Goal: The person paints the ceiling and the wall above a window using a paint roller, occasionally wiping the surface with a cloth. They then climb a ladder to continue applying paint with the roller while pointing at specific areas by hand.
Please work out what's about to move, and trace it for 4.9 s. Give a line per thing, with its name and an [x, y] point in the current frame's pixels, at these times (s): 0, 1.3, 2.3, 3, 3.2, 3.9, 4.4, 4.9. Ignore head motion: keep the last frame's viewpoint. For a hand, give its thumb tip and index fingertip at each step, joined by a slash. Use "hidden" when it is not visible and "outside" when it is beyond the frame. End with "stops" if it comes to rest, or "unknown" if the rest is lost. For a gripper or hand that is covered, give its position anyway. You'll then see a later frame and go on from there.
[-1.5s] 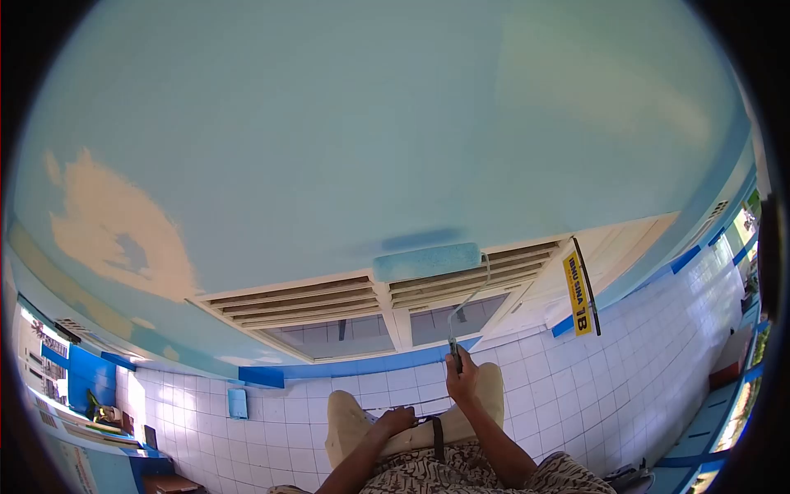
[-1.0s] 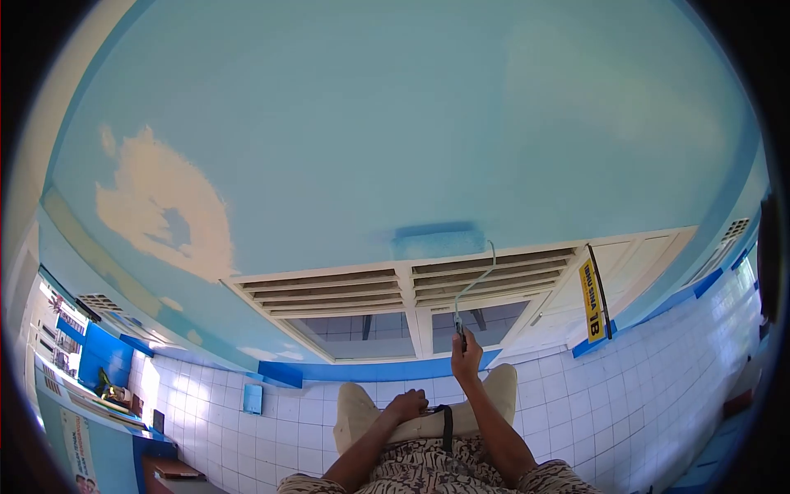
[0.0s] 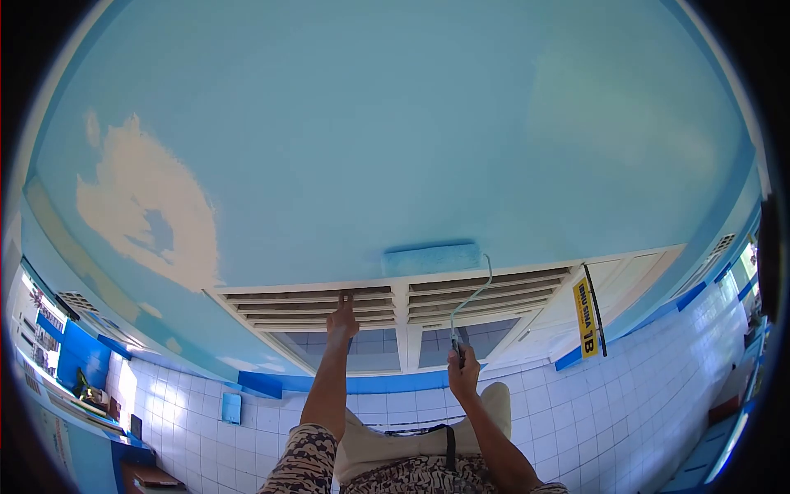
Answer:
blue paint roller: [432, 259] [441, 140] outside [448, 226] [442, 257] [445, 238] [449, 241] [496, 101]
crumpled yellowish cloth: hidden [391, 333] [461, 350] [427, 402] [423, 411] [432, 413] [439, 413] [431, 412]
left hand: [351, 324]/[348, 293] [403, 324]/[399, 323] [462, 306]/[468, 282] [436, 375]/[438, 370] [430, 384]/[433, 381] [441, 388]/[442, 381] [450, 387]/[449, 372] [443, 385]/[442, 369]
right hand: [451, 351]/[455, 348] [461, 280]/[467, 263] [509, 116]/[514, 105] [463, 329]/[472, 313] [456, 346]/[463, 335] [463, 334]/[468, 322] [463, 338]/[467, 326] [519, 243]/[523, 228]

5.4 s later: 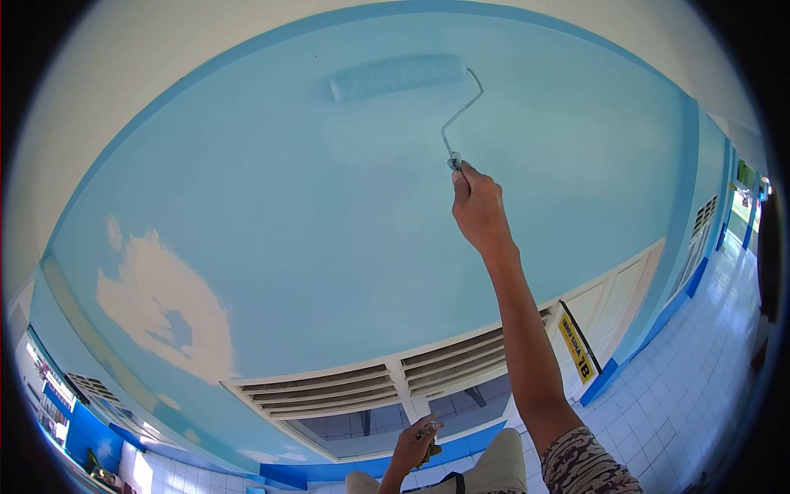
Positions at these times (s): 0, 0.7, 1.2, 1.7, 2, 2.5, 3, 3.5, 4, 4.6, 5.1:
blue paint roller: [397, 77] [393, 82] [396, 98] [536, 119] [582, 121] [515, 97] [526, 75] [488, 64] [481, 65] [467, 61] [333, 78]
crumpled yellowish cloth: [431, 451] [417, 451] [422, 449] [400, 452] [403, 448] hidden hidden hidden hidden hidden hidden
left hand: [435, 425]/[437, 416] [420, 426]/[422, 419] [423, 425]/[427, 417] [395, 427]/[403, 426] [398, 425]/[404, 421] [384, 428]/[394, 435] [378, 426]/[386, 429] [388, 425]/[397, 429] [386, 426]/[393, 430] [389, 425]/[399, 428] [363, 438]/[372, 436]
right hand: [459, 175]/[459, 177] [457, 183]/[457, 180] [461, 200]/[462, 204] [569, 258]/[563, 264] [599, 250]/[594, 243] [618, 149]/[611, 126] [617, 108]/[609, 91] [594, 90]/[584, 74] [586, 91]/[574, 73] [579, 82]/[565, 62] [462, 71]/[443, 53]

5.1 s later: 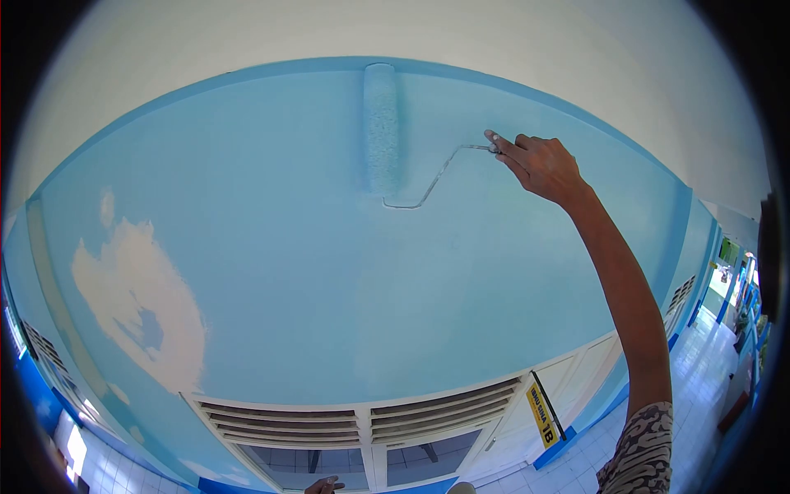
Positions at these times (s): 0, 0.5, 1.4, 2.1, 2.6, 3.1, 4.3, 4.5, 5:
blue paint roller: [381, 128] [219, 150] [186, 167] [414, 145] [296, 134] [164, 158] [325, 132] [395, 129] [528, 148]
crumpled yellowish cloth: hidden hidden outside outside outside outside [280, 445] [268, 382] [265, 348]
left hand: [330, 480]/[338, 479] [303, 491]/[312, 487] outside [300, 490]/[309, 488] [295, 492]/[305, 491] outside [281, 422]/[268, 403] [271, 357]/[246, 328] [272, 319]/[239, 289]
right hand: [503, 155]/[490, 133] [331, 147]/[320, 128] [281, 166]/[274, 146] [525, 189]/[518, 164] [418, 156]/[409, 130] [250, 152]/[244, 135] [452, 149]/[444, 128] [516, 163]/[509, 141] [608, 194]/[606, 177]

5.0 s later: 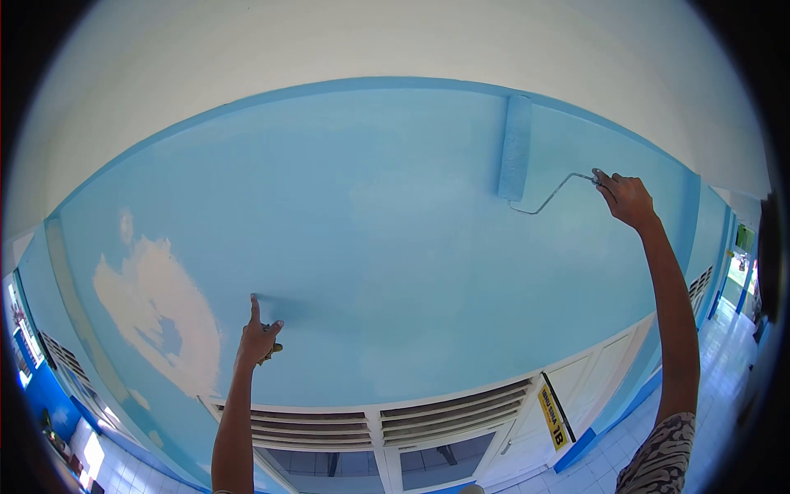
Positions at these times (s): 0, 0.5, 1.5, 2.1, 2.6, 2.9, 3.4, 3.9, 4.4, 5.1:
blue paint roller: [515, 148] [556, 156] [570, 159] [492, 149] [441, 176] [454, 275] [437, 377] [436, 334] [403, 188] [374, 352]
crumpled yellowish cloth: [273, 350] [273, 350] [270, 354] [270, 359] [282, 429] [287, 447] [345, 475] [388, 485] [377, 482] [366, 485]
left hand: [279, 323]/[250, 296] [280, 325]/[247, 296] [277, 330]/[249, 297] [276, 334]/[249, 305] [287, 402]/[266, 379] [289, 421]/[271, 401] [353, 454]/[347, 439] [401, 468]/[399, 462] [389, 464]/[389, 458] [356, 458]/[375, 471]
right hand: [600, 187]/[596, 170] [629, 192]/[625, 175] [637, 196]/[634, 180] [581, 196]/[576, 174] [486, 270]/[494, 254] [456, 367]/[466, 354] [435, 445]/[441, 440] [434, 415]/[442, 405] [409, 298]/[412, 288] [367, 432]/[367, 427]

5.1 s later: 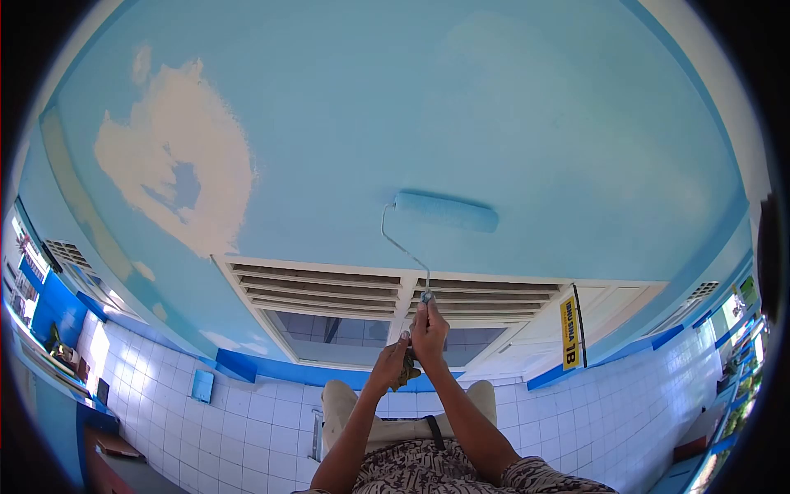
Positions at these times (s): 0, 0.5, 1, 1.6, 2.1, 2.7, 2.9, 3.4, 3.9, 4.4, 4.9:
blue paint roller: [447, 211] [428, 267] [448, 178] outside [458, 89] outside outside outside [473, 95] [443, 213] [559, 66]
crumpled yellowish cloth: [407, 368] [406, 399] [415, 361] [404, 364] [402, 355] [402, 363] [403, 363] [391, 371] [394, 372] [398, 379] [465, 322]
left hand: [404, 335]/[417, 351] [408, 359]/[412, 378] [409, 326]/[418, 338] [392, 328]/[412, 332] [390, 316]/[404, 309] [393, 322]/[405, 313] [395, 325]/[409, 317] [381, 332]/[399, 330] [384, 335]/[400, 335] [393, 349]/[397, 346] [472, 284]/[474, 270]
right hand: [422, 304]/[421, 298] [412, 340]/[412, 347] [419, 283]/[418, 281] [454, 95]/[456, 87] [425, 208]/[430, 193] [450, 89]/[451, 91] [458, 29]/[454, 38] [460, 33]/[456, 31] [434, 212]/[444, 197] [413, 305]/[416, 300] [519, 169]/[522, 159]

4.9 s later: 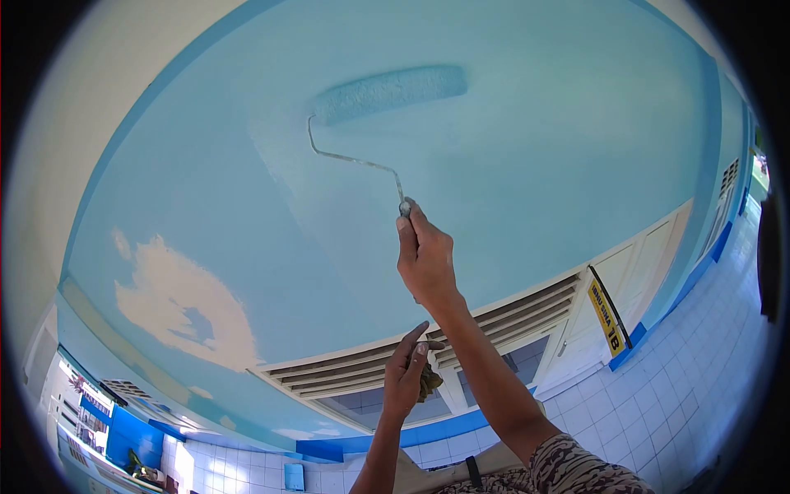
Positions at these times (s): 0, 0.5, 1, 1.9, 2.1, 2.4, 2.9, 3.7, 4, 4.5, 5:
blue paint roller: [390, 91] [441, 207] [435, 148] [504, 246] [511, 182] [492, 71] [504, 146] [495, 277] [466, 298] [456, 290] [480, 287]
crumpled yellowish cloth: [428, 382] [421, 417] [412, 423] [278, 324] [289, 322] [293, 322] [292, 321] [299, 327] [319, 381] [346, 458] [337, 472]
left hand: [421, 346]/[426, 329] [417, 384]/[424, 374] [404, 393]/[413, 387] [277, 297]/[247, 272] [289, 297]/[258, 272] [291, 297]/[257, 272] [292, 296]/[259, 273] [299, 305]/[265, 280] [317, 360]/[290, 339] [340, 436]/[322, 431] [330, 447]/[328, 443]
right hand: [406, 224]/[411, 208] [457, 311]/[457, 294] [459, 271]/[462, 254] [509, 334]/[508, 330] [528, 282]/[525, 275] [534, 179]/[527, 179] [529, 252]/[526, 250] [473, 353]/[466, 350] [450, 366]/[444, 362] [443, 351]/[434, 343] [467, 342]/[457, 335]

